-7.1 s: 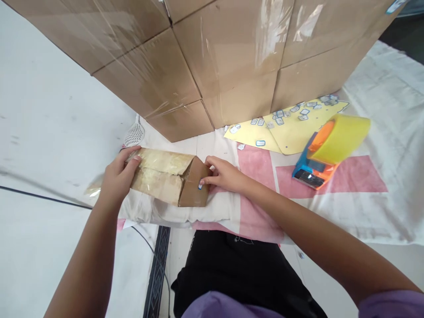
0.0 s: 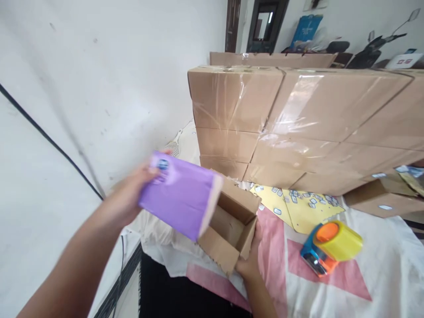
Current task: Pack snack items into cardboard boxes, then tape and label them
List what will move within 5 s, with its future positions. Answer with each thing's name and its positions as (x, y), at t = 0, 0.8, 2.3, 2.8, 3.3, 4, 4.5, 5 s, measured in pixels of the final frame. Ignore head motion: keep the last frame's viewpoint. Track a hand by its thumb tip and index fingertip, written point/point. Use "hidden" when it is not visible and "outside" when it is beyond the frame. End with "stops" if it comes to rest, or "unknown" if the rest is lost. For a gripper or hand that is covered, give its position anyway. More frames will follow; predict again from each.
small brown cardboard box: (227, 225) (216, 222) (209, 224) (206, 224) (204, 226) (200, 232) (201, 228) (220, 223)
purple packet: (180, 195) (217, 212) (216, 219) (222, 220) stops
left hand: (163, 166)/(168, 156) (211, 195)/(209, 191) (211, 213)/(212, 203) (219, 218)/(217, 221) (185, 161)/(181, 162) (277, 198)/(280, 199) (290, 194)/(280, 187) (195, 231)/(200, 207)
right hand: (227, 247)/(252, 220) (221, 250)/(254, 221) (218, 255)/(254, 224) (220, 252)/(254, 222) (218, 253)/(252, 224) (215, 255)/(249, 222) (217, 263)/(253, 225) (255, 259)/(267, 227)

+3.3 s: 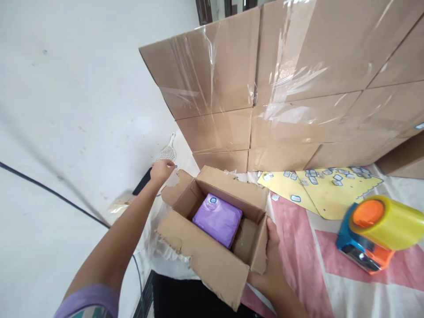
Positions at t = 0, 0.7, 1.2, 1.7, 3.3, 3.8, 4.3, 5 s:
small brown cardboard box: (213, 231) (206, 241) (205, 236) (229, 225) (239, 214) (238, 215) stops
blue and orange tape dispenser with yellow roll: (376, 232) (376, 232) (376, 232) (376, 232) (378, 238) (378, 248) outside outside
left hand: (180, 164)/(176, 165) (292, 184)/(297, 184) (308, 176)/(293, 170) (199, 242)/(201, 211) (224, 229)/(228, 221) (223, 225)/(226, 220) outside/(326, 314) outside
right hand: (233, 264)/(267, 221) (228, 267)/(262, 221) (233, 278)/(268, 223) (277, 272)/(286, 224) (384, 229)/(375, 220) (392, 238)/(377, 230) outside outside

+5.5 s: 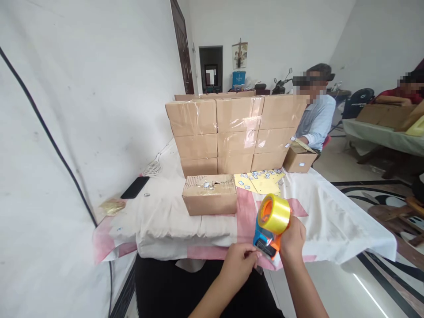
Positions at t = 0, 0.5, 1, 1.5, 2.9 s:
blue and orange tape dispenser with yellow roll: (272, 226) (298, 219) (272, 202) stops
strip of clear tape: hidden (199, 237) (194, 207) hidden hidden
left hand: (260, 256)/(261, 268) (193, 228)/(196, 229) (190, 204)/(186, 189) (215, 216)/(212, 205) (192, 210)/(190, 207)
right hand: (287, 212)/(288, 227) (326, 210)/(314, 217) (279, 199)/(282, 199) (223, 191)/(220, 195) (253, 186)/(247, 185)

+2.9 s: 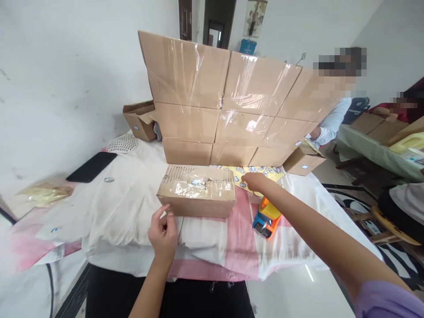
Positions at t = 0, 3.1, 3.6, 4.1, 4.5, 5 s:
small brown cardboard box: (197, 191) (193, 182) (191, 183) (193, 187) stops
small white and blue label sticker: (243, 185) hidden (227, 198) (225, 201) (225, 201) hidden
right hand: (250, 184)/(243, 182) (215, 216)/(216, 200) (204, 227)/(219, 201) (206, 222)/(221, 197) (203, 223)/(222, 198) (203, 224)/(216, 198)

